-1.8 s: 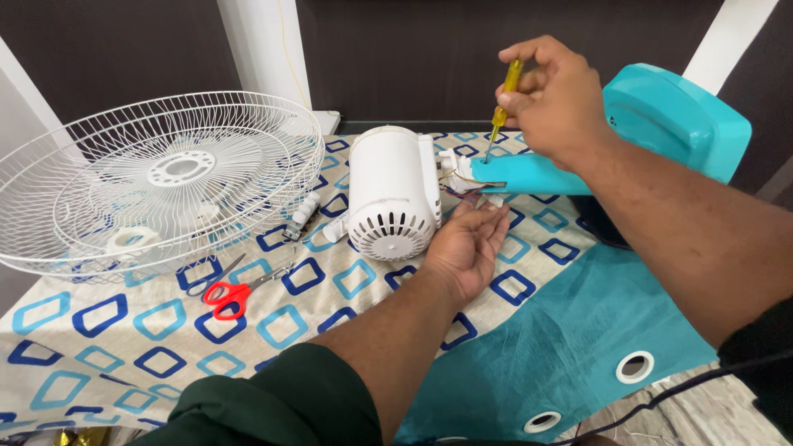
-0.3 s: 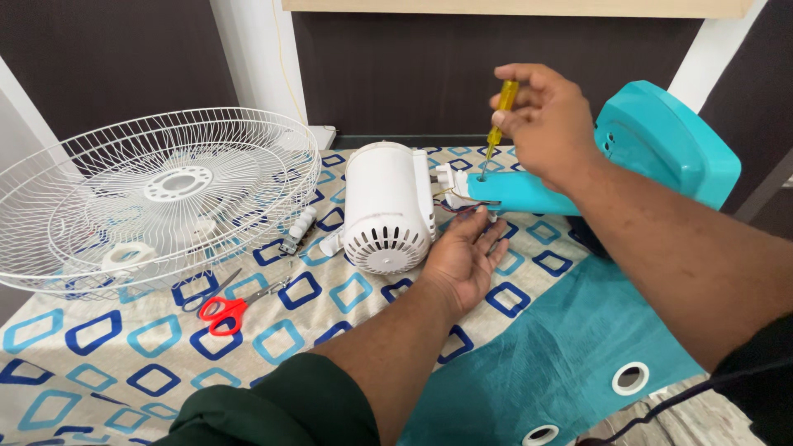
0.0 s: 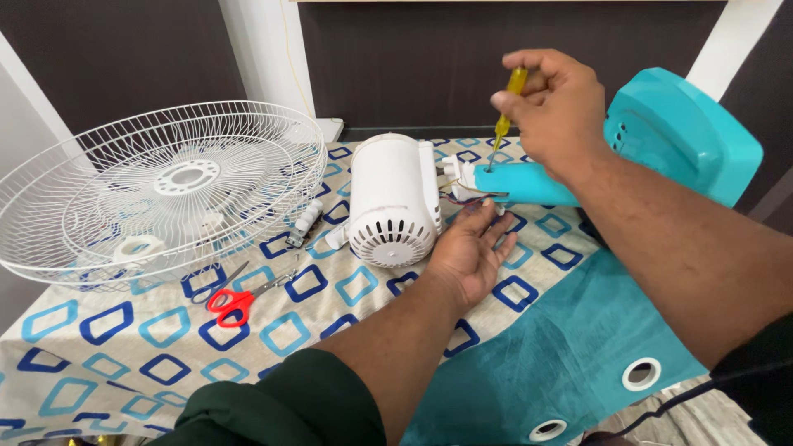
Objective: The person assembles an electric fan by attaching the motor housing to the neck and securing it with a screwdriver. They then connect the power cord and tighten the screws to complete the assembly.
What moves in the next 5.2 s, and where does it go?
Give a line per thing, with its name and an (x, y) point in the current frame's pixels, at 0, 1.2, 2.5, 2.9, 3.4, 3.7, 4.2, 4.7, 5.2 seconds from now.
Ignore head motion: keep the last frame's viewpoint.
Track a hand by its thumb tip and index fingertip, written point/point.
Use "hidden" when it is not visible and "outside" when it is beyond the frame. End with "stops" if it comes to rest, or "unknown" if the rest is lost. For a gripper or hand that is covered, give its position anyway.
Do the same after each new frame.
left hand: (489, 203)/(491, 197) (484, 208)/(490, 202) (478, 175)/(483, 180) stops
right hand: (500, 102)/(507, 68) (503, 109)/(503, 66) (501, 101)/(507, 65) (509, 98)/(514, 63) (504, 98)/(519, 82) (508, 85)/(518, 60) (501, 99)/(511, 78) (505, 96)/(506, 64) (504, 105)/(514, 81)

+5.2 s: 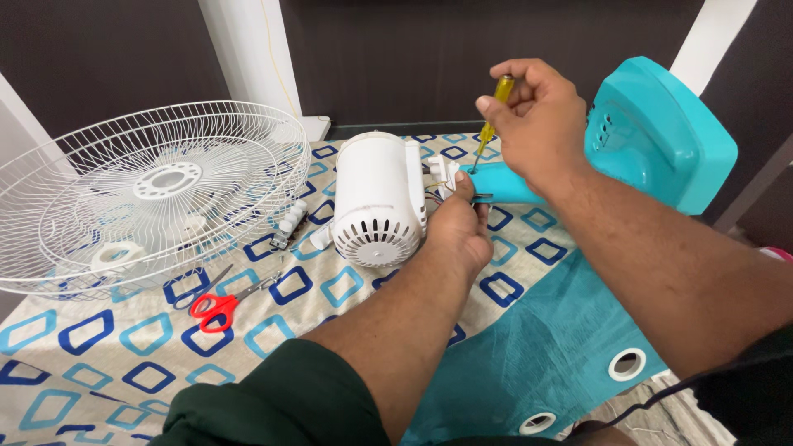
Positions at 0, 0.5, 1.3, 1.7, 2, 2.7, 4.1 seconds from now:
yellow-handled screwdriver: (493, 118) (489, 116) (486, 116) (529, 102) (501, 160) (547, 127) (558, 246)
small metal screw: (473, 170) (473, 171) (471, 171) (472, 172) (470, 170) (504, 138) (522, 260)
left hand: (463, 173)/(471, 178) (465, 174)/(474, 181) (469, 182)/(468, 183) (467, 177)/(480, 185) (456, 174)/(476, 196) (495, 206)/(492, 215) (488, 247)/(493, 239)
right hand: (485, 103)/(495, 79) (489, 96)/(487, 60) (481, 108)/(482, 71) (515, 109)/(513, 96) (474, 179)/(479, 164) (514, 125)/(515, 128) (520, 247)/(518, 243)

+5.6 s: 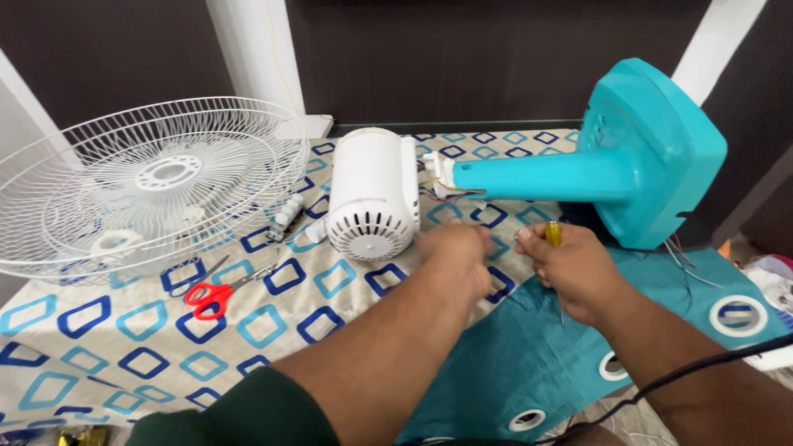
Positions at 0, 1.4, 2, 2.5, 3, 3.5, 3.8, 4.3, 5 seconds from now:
yellow-handled screwdriver: (554, 238) (543, 239) (527, 151) (502, 170) (501, 180) stops
teal fan stand with white motor housing: (551, 176) (551, 176) (551, 176) (485, 181) (479, 184) (481, 180) stops
left hand: (464, 235)/(471, 231) (461, 198)/(465, 194) (466, 204)/(469, 201) (465, 205)/(469, 205) (470, 208)/(465, 203) (465, 207)/(467, 205) (462, 202)/(465, 203) (462, 200)/(462, 198) (457, 199)/(461, 197)
right hand: (518, 235)/(518, 244) (510, 234)/(511, 242) (501, 170)/(508, 141) (504, 211)/(489, 160) (495, 216)/(485, 166) (494, 210)/(485, 162) stops

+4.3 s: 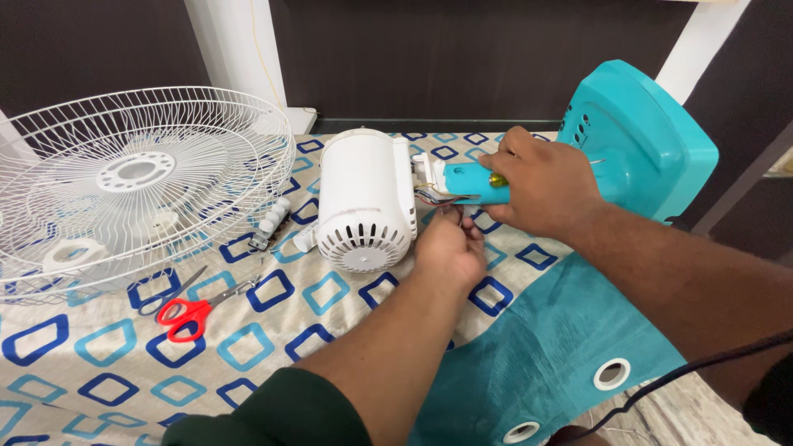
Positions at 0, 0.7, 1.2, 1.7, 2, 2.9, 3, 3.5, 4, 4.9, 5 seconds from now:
yellow-handled screwdriver: (498, 180) (493, 182) (506, 173) (486, 147) (478, 156) (487, 150) (485, 155) (475, 156) (484, 150) stops
teal fan stand with white motor housing: (488, 187) (487, 190) (478, 200) stops
small metal screw: hidden hidden hidden (465, 150) (463, 156) (458, 172) (458, 173) (454, 170) (457, 171) hidden hidden
right hand: (490, 214)/(481, 163) (486, 214)/(478, 161) (497, 195)/(482, 159) (459, 160)/(466, 136) (455, 179)/(459, 165) (457, 192)/(469, 166) (459, 190)/(473, 170) (452, 173)/(464, 164) (463, 171)/(466, 161) (452, 167)/(473, 159) (458, 172)/(464, 157)

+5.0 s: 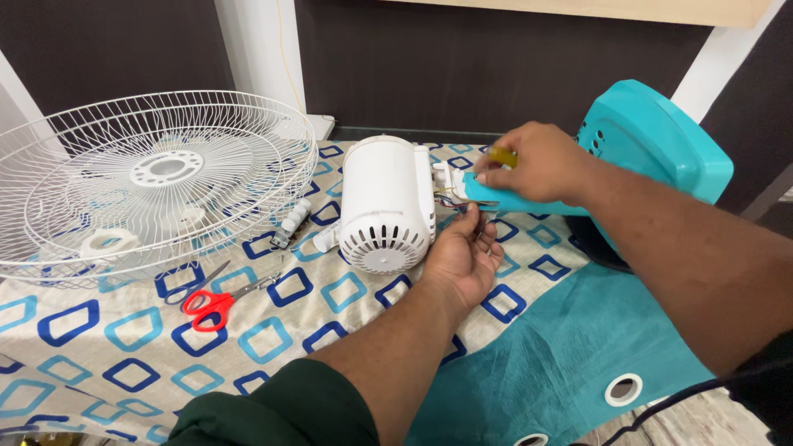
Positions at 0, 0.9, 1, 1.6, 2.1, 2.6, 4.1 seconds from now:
yellow-handled screwdriver: (503, 157) (491, 160) (509, 138) (501, 175) (506, 179) (516, 177) (511, 170)
right hand: (479, 178)/(485, 164) (471, 171)/(489, 160) (486, 151)/(494, 152) (476, 203)/(486, 181) (478, 202)/(495, 182) (485, 208)/(497, 178) (480, 202)/(485, 181)

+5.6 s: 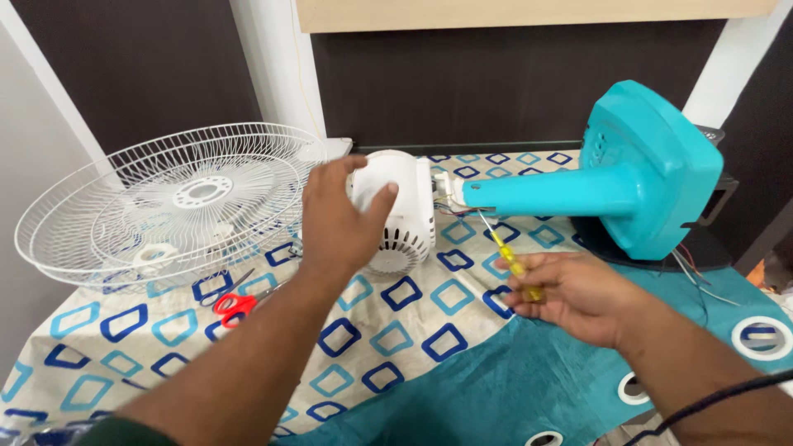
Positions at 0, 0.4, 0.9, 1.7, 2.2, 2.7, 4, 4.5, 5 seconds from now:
yellow-handled screwdriver: (512, 260) (494, 222) (506, 264) (490, 263) (490, 245) (497, 225) (494, 236) (489, 225) (487, 222)
teal fan stand with white motor housing: (551, 193) (551, 193) (562, 188) (563, 179) (556, 178) (549, 162) (531, 159) (536, 153) (550, 151)
left hand: (395, 190)/(363, 161) (413, 256)/(355, 204) (485, 233)/(480, 170) (475, 224)/(472, 181) (471, 220)/(475, 174) (477, 206)/(472, 166) (470, 207)/(466, 159) (467, 196)/(467, 163) (475, 181)/(478, 174)
right hand: (525, 270)/(511, 268) (484, 222)/(484, 243) (502, 261)/(490, 265) (487, 265)/(485, 261) (483, 256)/(482, 249) (489, 233)/(494, 229) (500, 220)/(480, 235) (482, 236)/(482, 228) (479, 229)/(478, 224)

